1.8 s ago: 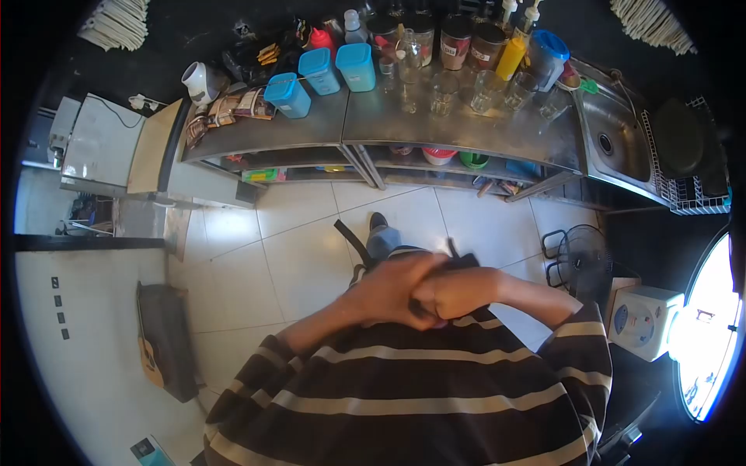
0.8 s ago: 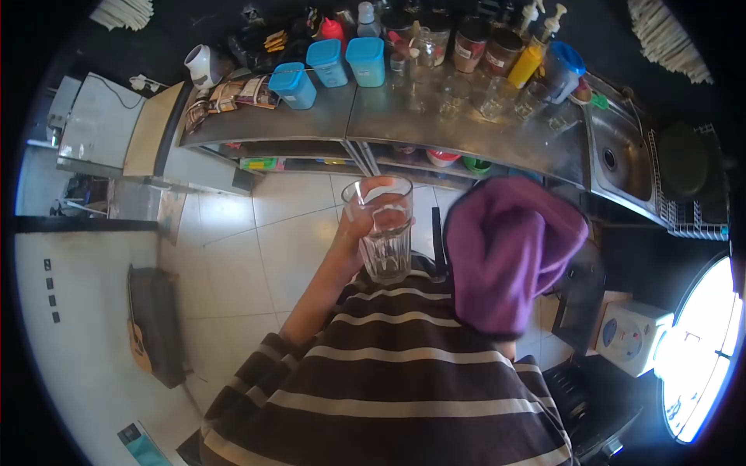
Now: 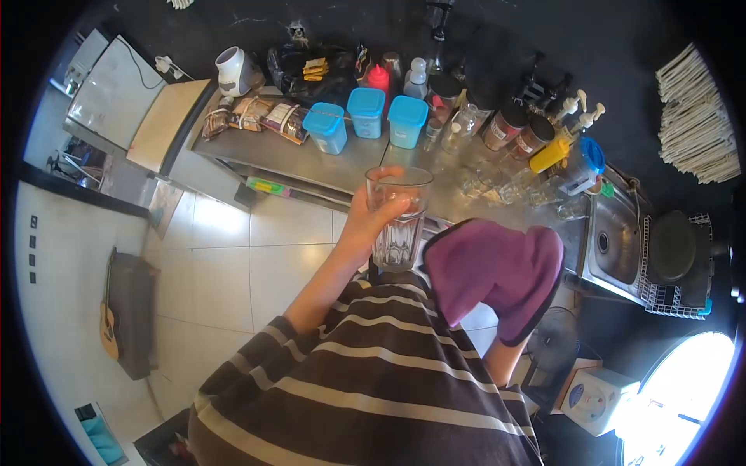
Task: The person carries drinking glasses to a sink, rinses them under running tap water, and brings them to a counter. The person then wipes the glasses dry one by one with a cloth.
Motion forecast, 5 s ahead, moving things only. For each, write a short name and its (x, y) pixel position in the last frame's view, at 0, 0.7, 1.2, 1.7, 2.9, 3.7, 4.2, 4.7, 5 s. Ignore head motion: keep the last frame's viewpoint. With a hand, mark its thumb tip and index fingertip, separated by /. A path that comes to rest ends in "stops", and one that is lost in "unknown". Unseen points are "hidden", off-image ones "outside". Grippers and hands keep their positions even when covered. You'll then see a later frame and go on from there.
clear faceted drinking glass: (397, 219) (377, 160) (403, 152) hidden (396, 208) (389, 179) (398, 200) (371, 197) (360, 192)
purple and grey cloth: (499, 271) (465, 233) (448, 199) hidden (407, 207) (374, 182) (370, 209) (358, 206) (356, 207)
left hand: (403, 197)/(400, 171) (383, 136)/(384, 125) (412, 139)/(406, 121) (375, 145)/(395, 149) (379, 190)/(387, 177) (328, 173)/(372, 169) (324, 172)/(362, 162) (352, 198)/(358, 192) (349, 191)/(350, 183)
right hand: (522, 252)/(529, 232) (459, 225)/(466, 207) (436, 207)/(442, 192) unknown

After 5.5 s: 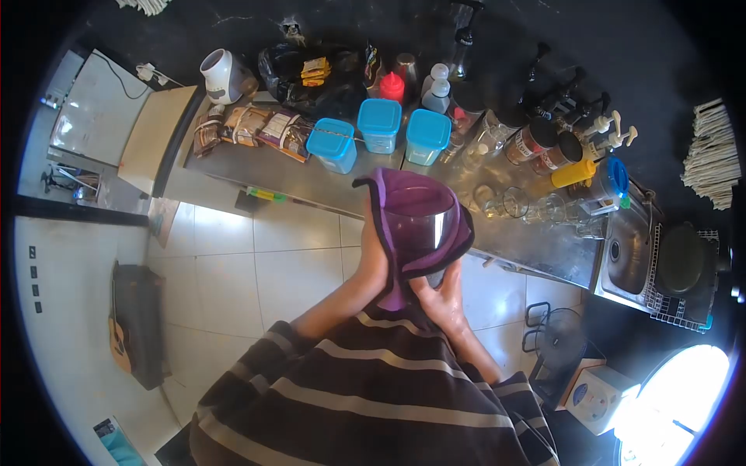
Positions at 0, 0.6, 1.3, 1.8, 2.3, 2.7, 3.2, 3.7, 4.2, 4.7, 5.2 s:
clear faceted drinking glass: (421, 227) (435, 199) (440, 222) (480, 197) (479, 197) (464, 202) (433, 230) (457, 218) (451, 211) (446, 232) (438, 249)
purple and grey cloth: (413, 238) (426, 218) (431, 233) (468, 214) (473, 226) (443, 237) (429, 242) (450, 232) (451, 231) (448, 247) (439, 235)
left hand: (378, 206)/(389, 191) (406, 222)/(404, 199) (426, 178)/(429, 156) (481, 261)/(479, 193) (463, 301)/(486, 239) (410, 217)/(412, 198) (405, 227)/(426, 209) (423, 240)/(412, 201) (416, 244)/(414, 207) (419, 249)/(430, 212) (369, 218)/(422, 199)
right hand: (411, 270)/(443, 223) (427, 245)/(459, 200) (426, 260)/(451, 222) (463, 234)/(471, 203) (480, 233)/(480, 205) (463, 248)/(465, 211) (426, 275)/(466, 225) (440, 267)/(476, 219) (434, 273)/(474, 225) (428, 298)/(464, 248) (424, 309)/(454, 255)

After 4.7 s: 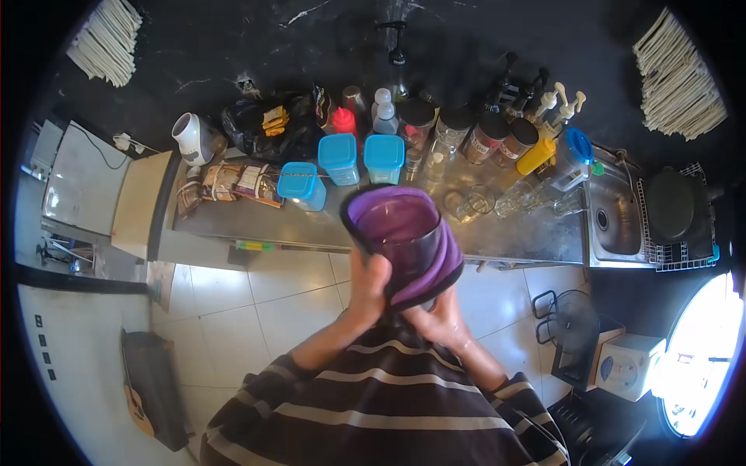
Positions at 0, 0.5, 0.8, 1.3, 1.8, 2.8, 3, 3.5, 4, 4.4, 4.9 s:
clear faceted drinking glass: (400, 238) (398, 255) (426, 240) (413, 238) (405, 235) (389, 231) (395, 230) (391, 245) (364, 227) (394, 229) (438, 230)
purple and grey cloth: (406, 250) (396, 242) (421, 254) (414, 256) (412, 243) (405, 247) (408, 244) (428, 244) (386, 247) (401, 243) (428, 261)
left hand: (373, 256)/(384, 224) (327, 239)/(375, 214) (381, 244)/(394, 230) (381, 224)/(412, 217) (368, 208)/(404, 208) (393, 253)/(382, 218) (403, 236)/(388, 201) (371, 219)/(391, 214) (370, 244)/(360, 206) (385, 239)/(376, 209) (394, 258)/(387, 215)
right hand: (398, 301)/(423, 248) (399, 313)/(417, 258) (428, 291)/(440, 249) (411, 301)/(420, 260) (403, 294)/(414, 252) (407, 287)/(414, 251) (415, 279)/(423, 247) (446, 271)/(439, 251) (395, 300)/(395, 261) (391, 282)/(421, 222) (472, 236)/(435, 220)

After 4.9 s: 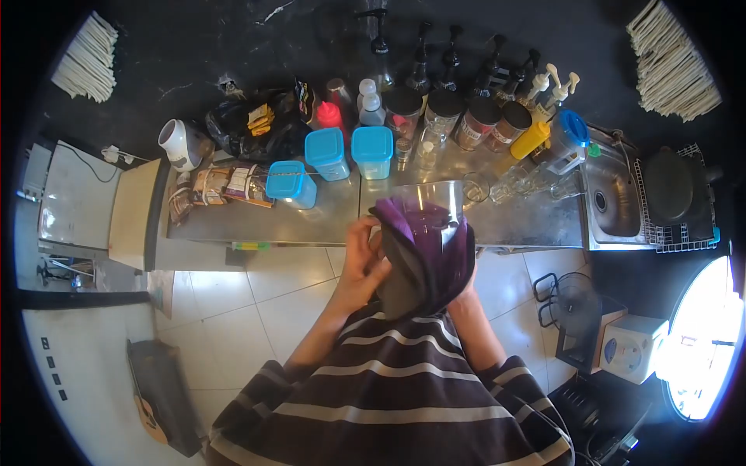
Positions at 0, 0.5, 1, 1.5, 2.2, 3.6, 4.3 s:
clear faceted drinking glass: (429, 226) (387, 231) (389, 245) (378, 236) (375, 238) (492, 196) (467, 191)
purple and grey cloth: (420, 259) (392, 249) (393, 257) (389, 256) (390, 257) (502, 181) (540, 168)
left hand: (383, 259)/(376, 213) (390, 235)/(372, 202) (365, 240)/(383, 229) (356, 240)/(365, 230) (360, 239)/(375, 228) (531, 209)/(475, 172) (486, 207)/(448, 154)
right hand: (465, 230)/(426, 215) (395, 276)/(414, 223) (398, 282)/(417, 226) (382, 284)/(406, 229) (397, 275)/(398, 249) (501, 227)/(488, 185) (539, 183)/(528, 164)

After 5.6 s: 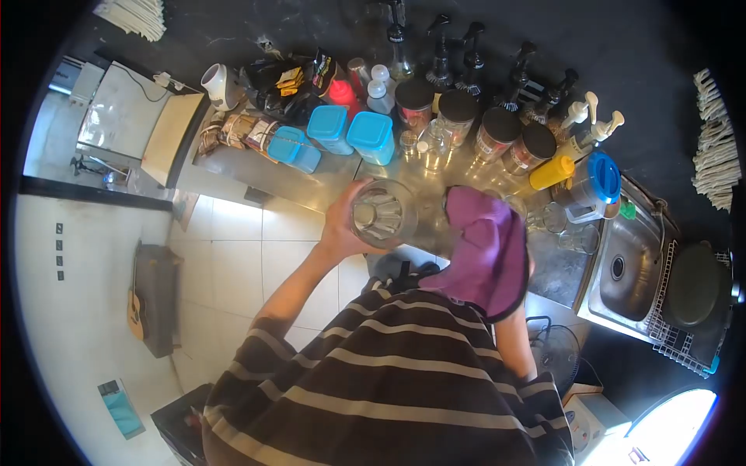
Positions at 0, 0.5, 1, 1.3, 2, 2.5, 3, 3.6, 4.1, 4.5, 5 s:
clear faceted drinking glass: (384, 214) (369, 194) (408, 251) (419, 303) (424, 317) (425, 321) (400, 275) (433, 258) (424, 279) (433, 280) (399, 257)
purple and grey cloth: (484, 253) (503, 238) (436, 229) (441, 288) (443, 301) (425, 315) (506, 283) (431, 283) (415, 294) (418, 299) (399, 280)
left hand: (394, 245)/(370, 180) (399, 229)/(355, 158) (416, 276)/(412, 204) (412, 323)/(448, 282) (413, 331)/(458, 302) (421, 349)/(448, 311) (398, 267)/(414, 236) (433, 286)/(420, 230) (393, 273)/(395, 250) (393, 297)/(395, 257) (380, 263)/(396, 252)
right hand: (506, 236)/(494, 215) (517, 227)/(526, 207) (455, 282)/(446, 261) (420, 322)/(420, 313) (419, 321)/(411, 311) (421, 333)/(416, 331) (478, 292)/(492, 267) (420, 296)/(435, 247) (454, 272)/(427, 270) (447, 281)/(428, 272) (409, 296)/(411, 270)

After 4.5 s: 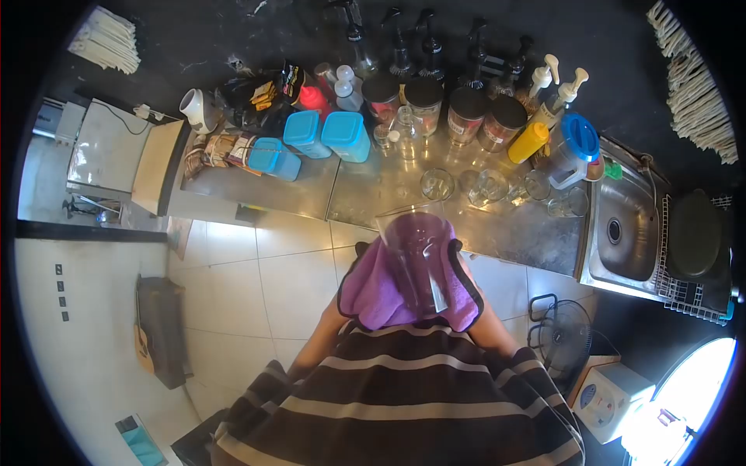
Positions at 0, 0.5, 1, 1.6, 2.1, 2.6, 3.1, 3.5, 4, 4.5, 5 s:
clear faceted drinking glass: (418, 259) (381, 240) (386, 232) (393, 223) (402, 218) (373, 232) (350, 214) (331, 224) (331, 170) (353, 178) (350, 164)
purple and grey cloth: (406, 280) (384, 263) (391, 257) (394, 246) (397, 236) (379, 250) (375, 232) (357, 240) (408, 293) (405, 282) (412, 273)
left hand: (382, 282)/(378, 242) (363, 248)/(378, 237) (376, 240)/(382, 231) (378, 222)/(393, 213) (402, 241)/(396, 220) (338, 218)/(370, 208) (302, 223)/(312, 174) (318, 214)/(327, 190) (342, 182)/(336, 147) (360, 191)/(365, 158) (357, 186)/(362, 156)
right hand: (430, 254)/(412, 252) (395, 277)/(396, 252) (389, 281)/(396, 241) (412, 247)/(411, 248) (397, 263)/(410, 221) (389, 254)/(393, 233) (364, 256)/(373, 228) (364, 240)/(371, 241) (425, 284)/(426, 285) (423, 279)/(421, 283) (441, 283)/(428, 270)

